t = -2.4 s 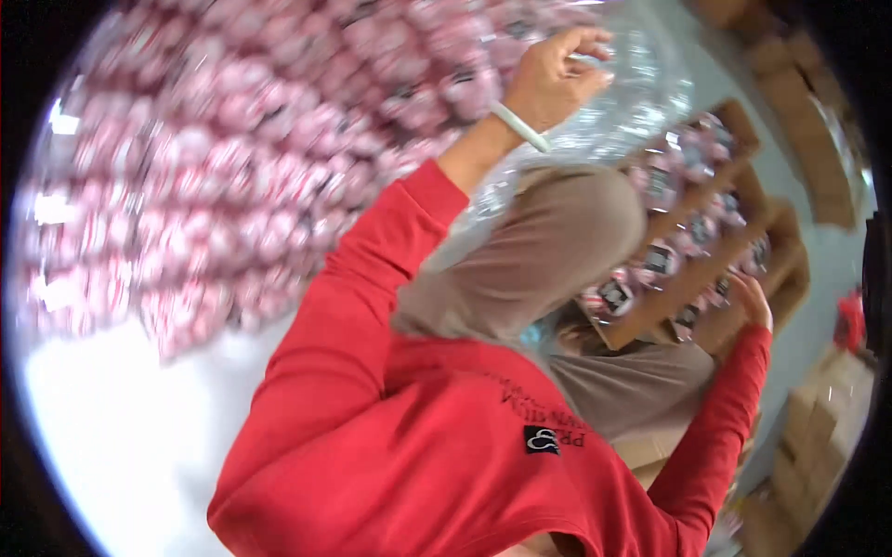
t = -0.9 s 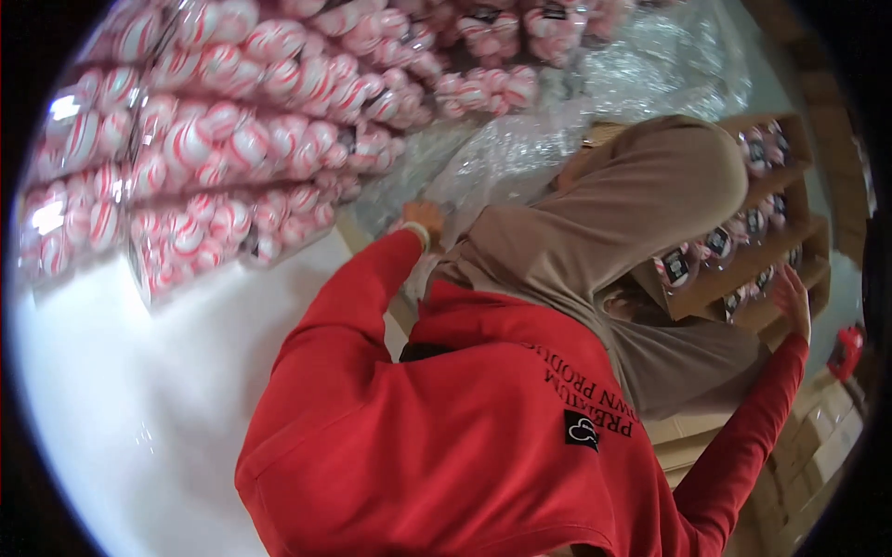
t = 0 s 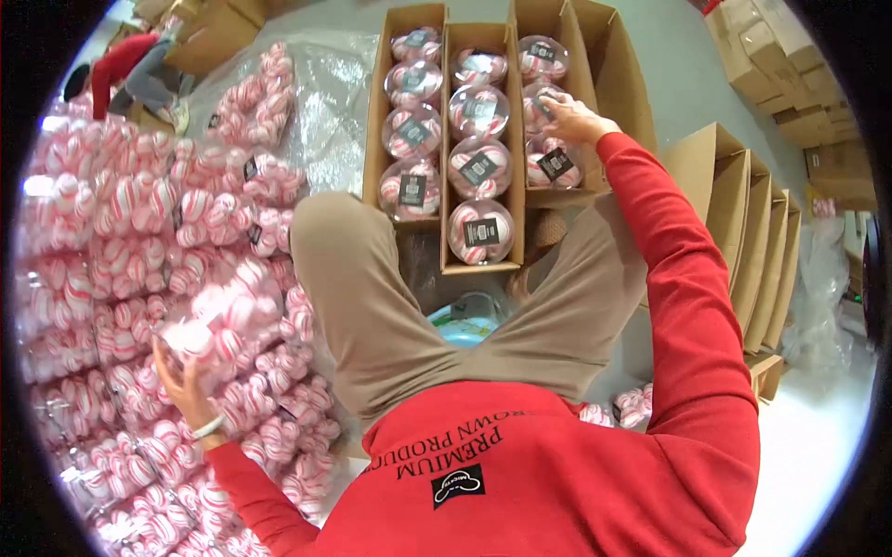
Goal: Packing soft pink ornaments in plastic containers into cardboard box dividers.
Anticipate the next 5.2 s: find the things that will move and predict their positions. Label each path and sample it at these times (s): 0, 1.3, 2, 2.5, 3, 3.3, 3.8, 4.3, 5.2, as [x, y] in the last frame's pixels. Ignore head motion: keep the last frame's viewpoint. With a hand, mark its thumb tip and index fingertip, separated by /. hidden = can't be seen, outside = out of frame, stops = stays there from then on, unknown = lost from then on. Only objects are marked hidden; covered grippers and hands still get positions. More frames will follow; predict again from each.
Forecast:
clear tub of pink striped ornaments: [223, 323] [551, 4] [543, 16] [542, 31] stops
narrow open cardboard box: [408, 118] [408, 118] [408, 118] [413, 96] [415, 115] [418, 132] [425, 121] [432, 119] [424, 103]
narrow open cardboard box: [481, 150] [481, 150] [481, 150] [481, 150] [481, 150] [481, 150] [497, 129] [498, 109] [476, 99]
left hand: [191, 358]/[159, 336] [519, 62]/[528, 22] [448, 220]/[459, 192] [447, 255]/[466, 218] [445, 230]/[443, 216] [438, 225]/[422, 222] [445, 217]/[444, 210] [463, 231]/[463, 232] [446, 192]/[448, 187]
right hand: [547, 136]/[545, 104] [498, 156]/[506, 123] [517, 77]/[527, 42] [533, 97]/[551, 75] [553, 94]/[554, 83] [520, 152]/[530, 136] [525, 227]/[514, 224] [526, 204]/[517, 191] [552, 112]/[559, 87]

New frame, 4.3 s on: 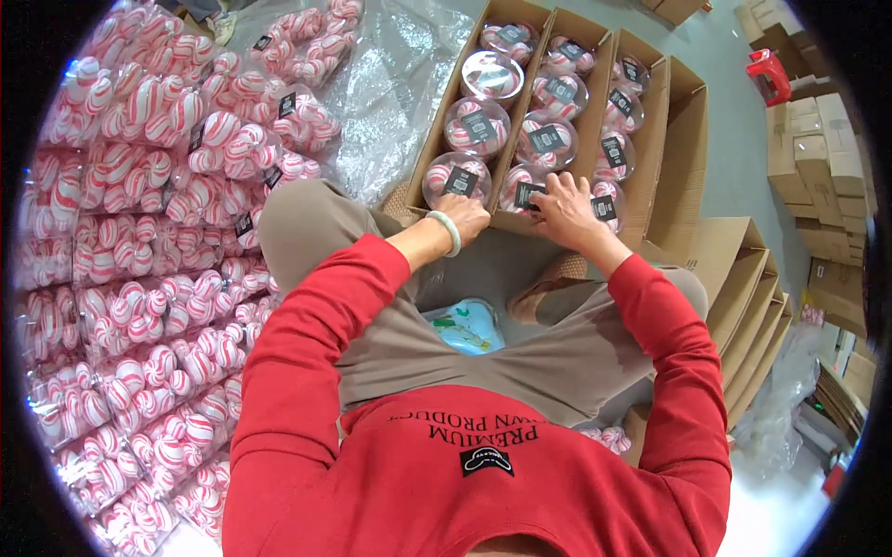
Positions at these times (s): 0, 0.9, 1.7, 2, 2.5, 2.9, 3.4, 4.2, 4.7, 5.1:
clear tub of pink striped ornaments: hidden hidden [188, 448] [188, 448] [196, 418] [206, 384] [202, 350] [496, 16] [620, 165] [586, 196]
narrow open cardboard box: [481, 111] [478, 92] [446, 119] stops
narrow open cardboard box: [552, 125] [533, 108] stops
left hand: [470, 227]/[469, 228] [467, 184]/[469, 180] [387, 147]/[370, 112] [222, 316]/[197, 304] [166, 413]/[165, 431] [171, 365]/[165, 387] [182, 347]/[155, 361] outside [618, 199]/[641, 167] [512, 168]/[533, 131]
right hand: [540, 221]/[535, 206] [595, 143]/[609, 123] [634, 123]/[648, 125] [537, 52]/[551, 32] [495, 62]/[497, 47] [492, 58]/[495, 44] [474, 53]/[481, 41] [640, 37]/[640, 26] [685, 121]/[674, 110] [624, 180]/[620, 174]

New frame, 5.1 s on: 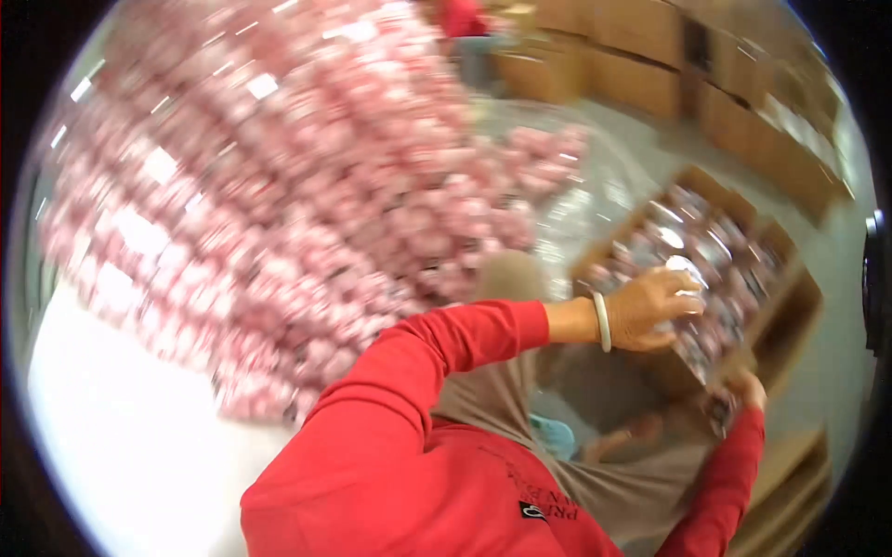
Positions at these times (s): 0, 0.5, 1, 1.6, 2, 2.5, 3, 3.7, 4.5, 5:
clear tub of pink striped ornaments: hidden [188, 306] [155, 289] [143, 297] [112, 301] [161, 337] [276, 379] [358, 448] stops
clear tub of pink striped ornaments: hidden hidden hidden hidden hidden [63, 246] [63, 246] [75, 236] [59, 247] [120, 323]
left hand: [686, 347]/[715, 321] [189, 256]/[155, 260] [225, 262]/[195, 256] [219, 268]/[212, 226] [194, 211]/[169, 166] [214, 248]/[196, 210] [279, 344]/[258, 314] [112, 244]/[73, 270] [79, 246]/[57, 198] unknown
right hand: [759, 404]/[759, 398] [753, 254]/[757, 249] [736, 255]/[737, 247] [691, 259]/[690, 252] [677, 272]/[678, 264] [681, 282]/[678, 271] [680, 274]/[676, 264] [704, 296]/[701, 285] [703, 293]/[703, 280] [683, 277]/[680, 264]

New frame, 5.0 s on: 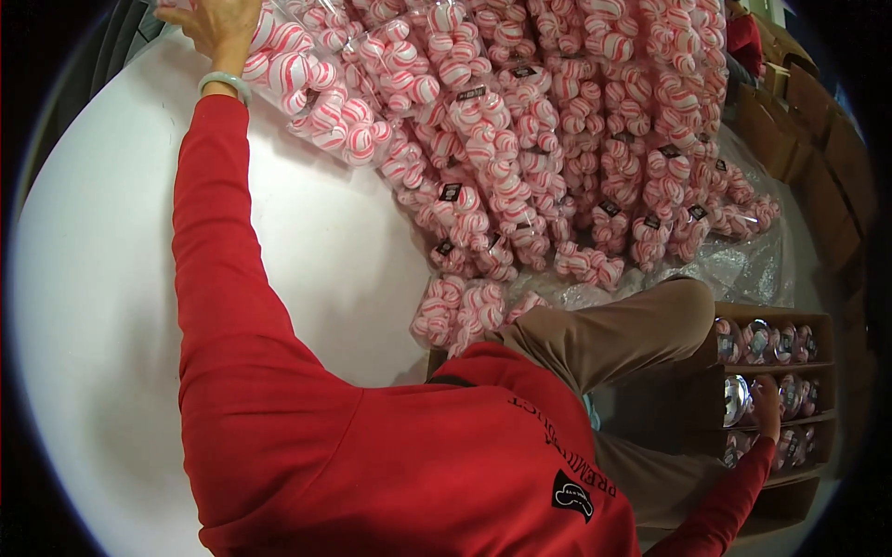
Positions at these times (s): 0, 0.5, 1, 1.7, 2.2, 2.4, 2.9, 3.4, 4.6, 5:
clear tub of pink striped ornaments: [279, 58] [257, 60] [485, 56] [786, 248] [752, 407] [743, 424] [779, 535] [703, 535] [744, 535] [744, 535]
left hand: outside outside/[137, 6] [504, 56]/[434, 43] [749, 275]/[761, 188] [693, 391]/[759, 378] [687, 398]/[750, 390] [752, 369]/[800, 342] [728, 373]/[759, 360] [746, 298]/[765, 319] [759, 279]/[778, 290]
right hand: [755, 389]/[761, 378] [757, 393]/[761, 382] [755, 404]/[760, 389] [797, 399]/[822, 391] [742, 438]/[784, 422] [737, 440]/[779, 437] unknown

